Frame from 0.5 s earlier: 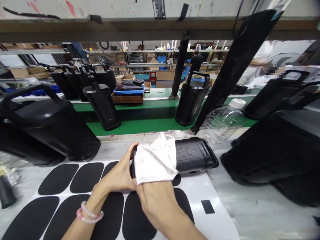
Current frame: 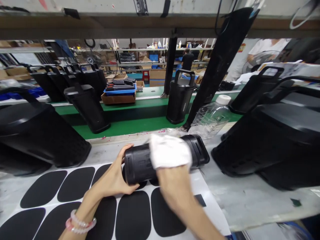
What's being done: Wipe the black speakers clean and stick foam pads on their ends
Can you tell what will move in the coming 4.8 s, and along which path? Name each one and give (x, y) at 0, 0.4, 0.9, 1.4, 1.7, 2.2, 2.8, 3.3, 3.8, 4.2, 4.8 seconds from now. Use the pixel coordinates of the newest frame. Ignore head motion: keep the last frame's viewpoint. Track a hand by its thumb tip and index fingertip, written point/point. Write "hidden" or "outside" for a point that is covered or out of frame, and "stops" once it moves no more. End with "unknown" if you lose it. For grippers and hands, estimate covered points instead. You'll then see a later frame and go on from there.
white wiping cloth: (170, 151) (207, 146) (206, 153) (157, 162) (201, 146) (196, 148) (155, 166) (154, 166) (163, 168) (157, 164) (151, 176)
left hand: (135, 182)/(131, 144) (136, 176)/(128, 145) (122, 156)/(130, 143) (125, 154)/(131, 143) (131, 164)/(129, 141) (138, 171)/(134, 143) (128, 148)/(134, 143) stops
right hand: (160, 166)/(155, 150) (201, 158)/(193, 152) (188, 164)/(187, 156) (149, 172)/(147, 158) (189, 155)/(188, 149) (180, 160)/(179, 165) (139, 190)/(134, 180) (131, 190)/(127, 174) (156, 203)/(146, 188) (137, 185)/(133, 173) (132, 197)/(128, 182)

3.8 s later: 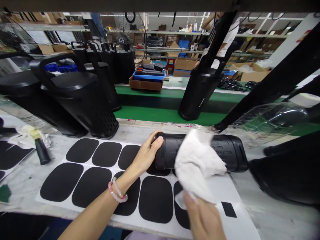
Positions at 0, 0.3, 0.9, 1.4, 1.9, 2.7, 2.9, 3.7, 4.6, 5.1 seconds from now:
white wiping cloth: (197, 163) (196, 159) (182, 168) (218, 154) (217, 145) (220, 146) stops
left hand: (161, 135)/(164, 134) (161, 135)/(164, 134) (160, 135)/(163, 133) (159, 135)/(159, 126) (162, 157)/(158, 126) stops
right hand: (186, 195)/(175, 178) (172, 173)/(165, 160) (161, 182)/(156, 166) (209, 152)/(204, 164) (206, 135)/(202, 132) (208, 134)/(204, 131) stops

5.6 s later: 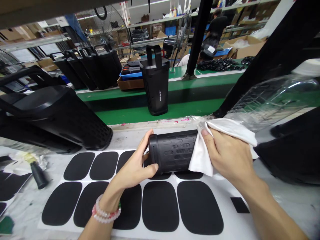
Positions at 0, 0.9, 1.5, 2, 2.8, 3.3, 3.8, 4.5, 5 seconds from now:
black speaker with handle: (192, 151) (192, 151) (193, 151) (197, 147) (195, 150) (198, 157) stops
white wiping cloth: (219, 141) (219, 142) (220, 141) (177, 148) (240, 145) (219, 146) (190, 155) (268, 143) (218, 149)
left hand: (159, 164)/(151, 130) (159, 162)/(151, 130) (163, 177)/(150, 130) (168, 178)/(153, 129) (167, 177)/(148, 131) (165, 180)/(160, 140) (162, 175)/(158, 139) (162, 175)/(153, 133) (163, 174)/(157, 137)
right hand: (204, 131)/(201, 125) (204, 131)/(202, 126) (207, 131)/(203, 128) (160, 165)/(156, 155) (232, 150)/(227, 153) (205, 152)/(199, 157) (177, 165)/(170, 152) (262, 156)/(254, 136) (197, 149)/(192, 141)

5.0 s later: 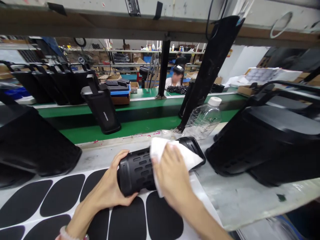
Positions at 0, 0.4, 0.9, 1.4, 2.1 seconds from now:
white wiping cloth: (173, 156) (190, 188) (193, 148) (189, 155) (184, 148)
left hand: (132, 188)/(126, 152) (131, 185)/(125, 149) (136, 193)/(128, 155) (139, 195)/(122, 148) (133, 191)/(131, 157)
right hand: (157, 158)/(157, 152) (206, 194)/(193, 181) (180, 159)/(180, 146) (172, 170)/(169, 159) (171, 157)/(172, 155)

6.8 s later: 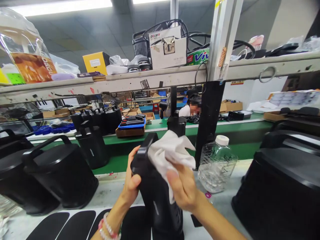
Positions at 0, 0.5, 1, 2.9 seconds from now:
black speaker with handle: (158, 190) (153, 188) (175, 201) (134, 158)
white wiping cloth: (171, 155) (185, 158) (187, 163) (171, 160)
left hand: (136, 176)/(138, 149) (130, 168)/(134, 148) (178, 226)/(151, 158) (92, 141)/(106, 143)
right hand: (166, 171)/(153, 164) (195, 136)/(189, 152) (170, 166)/(171, 164) (169, 132)/(169, 145)

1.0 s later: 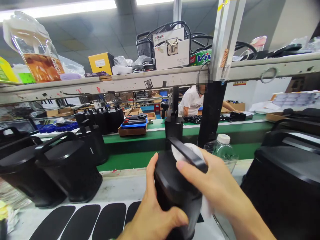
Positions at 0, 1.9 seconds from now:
black speaker with handle: (178, 190) (138, 153)
white wiping cloth: (189, 156) (174, 154)
left hand: (181, 211)/(154, 153) (98, 137)/(111, 139)
right hand: (173, 158)/(174, 157) (173, 128)/(172, 141)

